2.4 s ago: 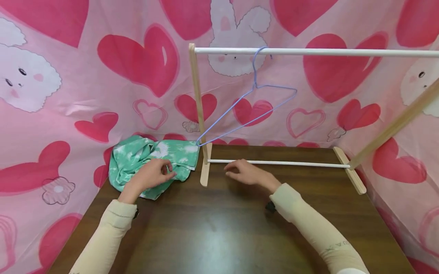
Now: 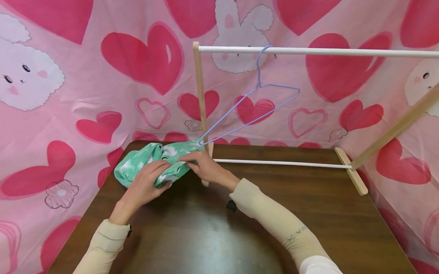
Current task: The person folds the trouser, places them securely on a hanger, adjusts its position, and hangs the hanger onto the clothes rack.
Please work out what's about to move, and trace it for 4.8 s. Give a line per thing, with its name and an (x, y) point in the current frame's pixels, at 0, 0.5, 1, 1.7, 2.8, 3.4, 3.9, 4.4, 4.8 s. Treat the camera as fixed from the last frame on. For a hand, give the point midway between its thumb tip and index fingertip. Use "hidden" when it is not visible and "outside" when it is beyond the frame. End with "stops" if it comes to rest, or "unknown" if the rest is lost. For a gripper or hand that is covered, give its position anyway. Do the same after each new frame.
green and white tie-dye trousers: (158, 159) (164, 158) (162, 162) (164, 164) (183, 174) (184, 178) (187, 178) (192, 177) (190, 179)
left hand: (170, 176) (155, 160) (150, 149) (145, 147) (156, 159) (172, 164) (173, 167) (157, 177) (150, 168)
right hand: (179, 163) (182, 168) (184, 159) (187, 146) (206, 169) (216, 178) (224, 165) (236, 156) (241, 159)

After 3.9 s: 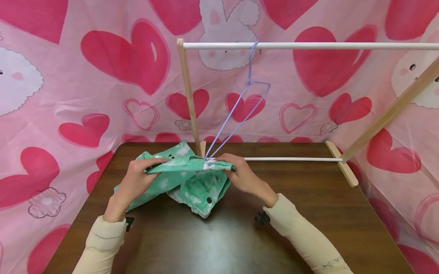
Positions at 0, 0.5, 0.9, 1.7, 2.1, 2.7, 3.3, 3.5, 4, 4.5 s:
green and white tie-dye trousers: (178, 179) (183, 177) (182, 180) (188, 188) (189, 188) (189, 187) (192, 186) (193, 186) (198, 192) (199, 196)
left hand: (164, 169) (148, 180) (139, 170) (153, 194) (143, 191) (132, 179) (120, 174) (115, 173) (114, 175) (111, 175)
right hand: (215, 164) (228, 155) (232, 157) (244, 174) (246, 181) (251, 172) (262, 168) (267, 167) (279, 172) (282, 181)

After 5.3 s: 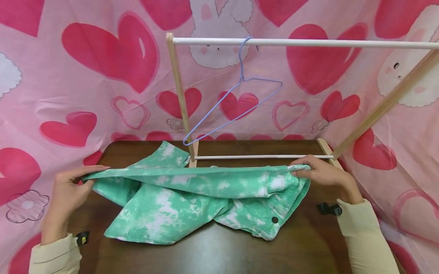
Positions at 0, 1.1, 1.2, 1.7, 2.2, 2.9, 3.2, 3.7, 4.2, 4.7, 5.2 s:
green and white tie-dye trousers: (195, 196) (196, 198) (195, 198) (199, 196) (199, 203) (203, 206) (203, 206) (208, 211) (208, 213) (210, 217) (212, 217)
left hand: (95, 174) (96, 187) (92, 185) (89, 183) (105, 187) (98, 190) (94, 190) (97, 189) (95, 205) (86, 201) (78, 196)
right hand: (290, 175) (285, 175) (287, 174) (301, 166) (287, 173) (298, 176) (305, 176) (314, 183) (308, 182) (311, 186) (327, 183)

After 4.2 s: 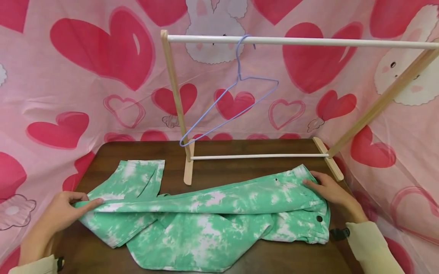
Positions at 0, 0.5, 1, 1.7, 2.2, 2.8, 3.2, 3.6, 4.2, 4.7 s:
green and white tie-dye trousers: (204, 213) (207, 218) (209, 217) (210, 218) (212, 220) (213, 218) stops
left hand: (87, 207) (78, 203) (68, 198) (76, 194) (73, 213) (70, 216) (70, 212) (68, 210) (70, 205) (68, 204)
right hand: (305, 181) (308, 184) (324, 182) (333, 179) (338, 185) (345, 187) (347, 185) (351, 185) (339, 185) (341, 181)

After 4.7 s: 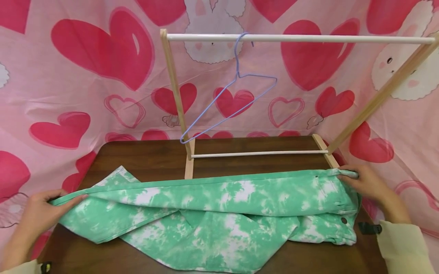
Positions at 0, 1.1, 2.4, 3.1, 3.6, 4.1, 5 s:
green and white tie-dye trousers: (215, 213) (219, 212) (217, 211) (220, 211) (221, 209) (220, 202) (225, 207)
left hand: (71, 203) (72, 220) (17, 203) (65, 199) (54, 203) (52, 189) (97, 190)
right hand: (341, 177) (357, 183) (374, 183) (363, 178) (370, 170) (376, 164) (350, 171)

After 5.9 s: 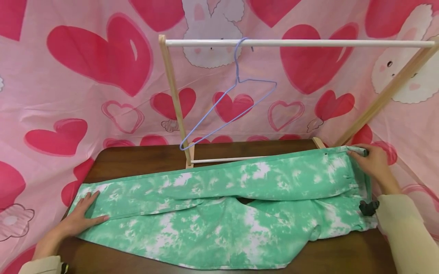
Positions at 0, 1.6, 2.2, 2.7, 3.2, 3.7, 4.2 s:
left hand: (98, 204) (97, 204) (101, 210) (124, 243) (117, 244) (114, 236) (115, 238)

